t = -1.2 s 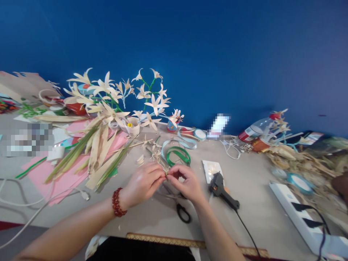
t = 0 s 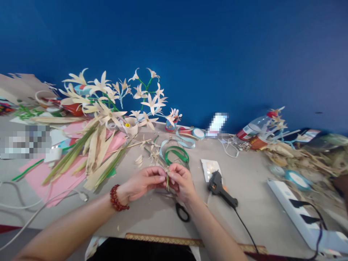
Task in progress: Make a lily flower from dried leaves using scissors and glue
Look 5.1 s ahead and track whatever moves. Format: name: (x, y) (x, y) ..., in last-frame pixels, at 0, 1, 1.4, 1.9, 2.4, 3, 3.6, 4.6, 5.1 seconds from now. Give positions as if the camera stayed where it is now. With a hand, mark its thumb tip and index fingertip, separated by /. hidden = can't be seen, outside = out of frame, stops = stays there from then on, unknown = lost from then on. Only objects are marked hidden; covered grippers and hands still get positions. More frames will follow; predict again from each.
small dried leaf piece: (167, 178) (165, 176) (164, 175) (164, 175) (165, 175) (165, 175) (164, 176) (162, 180) (159, 191)
left hand: (166, 178)/(165, 178) (166, 178)/(163, 180) (163, 177)/(160, 181) (163, 176)/(161, 180) (164, 175)/(162, 179) (163, 175)/(161, 180) (166, 176)/(162, 180) (165, 178)/(163, 178) (161, 192)/(159, 194)
right hand: (168, 172)/(171, 174) (166, 172)/(168, 175) (165, 174)/(167, 177) (165, 174)/(167, 176) (166, 173)/(168, 176) (167, 172)/(168, 175) (166, 172)/(166, 175) (166, 173)/(165, 175) (162, 187)/(160, 186)

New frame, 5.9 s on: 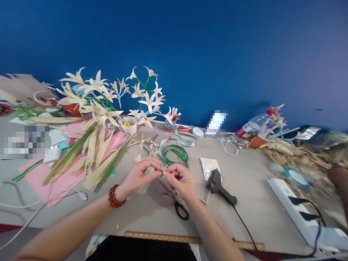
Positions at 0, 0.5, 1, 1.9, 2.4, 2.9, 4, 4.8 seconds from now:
small dried leaf piece: (164, 173) (164, 173) (164, 172) (163, 175) (163, 179) (163, 174) (164, 171) (156, 167)
left hand: (161, 172)/(161, 172) (163, 174)/(162, 175) (164, 173)/(164, 173) (162, 175)/(161, 177) (161, 180)/(163, 181) (162, 175)/(160, 177) (163, 172)/(163, 174) (157, 164)/(156, 167)
right hand: (165, 172)/(167, 175) (165, 170)/(167, 176) (165, 170)/(168, 176) (164, 173)/(165, 175) (164, 178)/(164, 178) (162, 176)/(161, 173) (165, 170)/(168, 176) (224, 193)/(225, 184)

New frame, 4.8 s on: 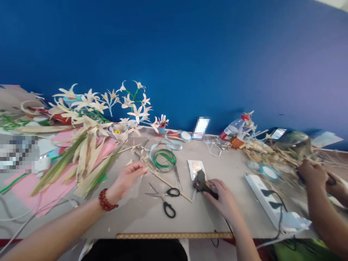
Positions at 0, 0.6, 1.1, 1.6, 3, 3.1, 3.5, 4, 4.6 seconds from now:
small dried leaf piece: (146, 171) (149, 177) (155, 179) (168, 197) (148, 175) (148, 177) stops
black hot glue gun: (203, 185) (206, 182) (214, 179) (198, 179) (213, 165) (217, 164) (234, 168) (166, 188) (163, 188)
white printed packet: (195, 168) (197, 167) (197, 166) (189, 163) stops
left hand: (147, 168)/(146, 171) (150, 178)/(148, 180) (157, 179)/(156, 179) (170, 194)/(169, 194) (148, 175)/(147, 178) (149, 176)/(147, 179) (150, 178)/(148, 181) stops
right hand: (208, 191)/(209, 183) (208, 189)/(206, 181) (216, 183)/(210, 182) (200, 182)/(196, 175) (210, 169)/(205, 167) (215, 167)/(212, 165) (219, 170)/(219, 170) (164, 194)/(165, 191) (162, 192)/(163, 192)

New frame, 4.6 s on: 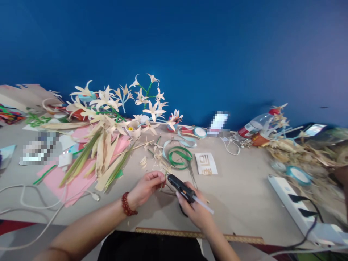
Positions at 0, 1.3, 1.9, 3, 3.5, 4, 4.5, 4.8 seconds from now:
black hot glue gun: (182, 190) (186, 189) (213, 179) stops
right hand: (179, 192)/(180, 192) (182, 191)/(183, 191) (217, 186)/(217, 178) (166, 180)/(167, 179) stops

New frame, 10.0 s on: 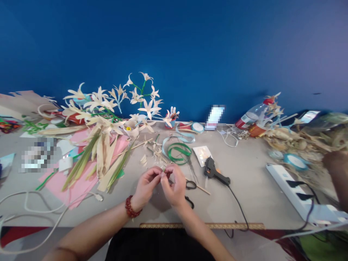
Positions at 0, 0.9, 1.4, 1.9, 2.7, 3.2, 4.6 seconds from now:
black hot glue gun: (213, 171) (213, 171) (213, 171) (213, 171) (214, 171) (213, 171) (224, 163)
right hand: (165, 175)/(165, 175) (164, 175)/(164, 175) (164, 175)/(164, 174) (164, 175)/(164, 175) (217, 176)/(219, 166) (217, 178)/(214, 172) (227, 170)/(225, 162)

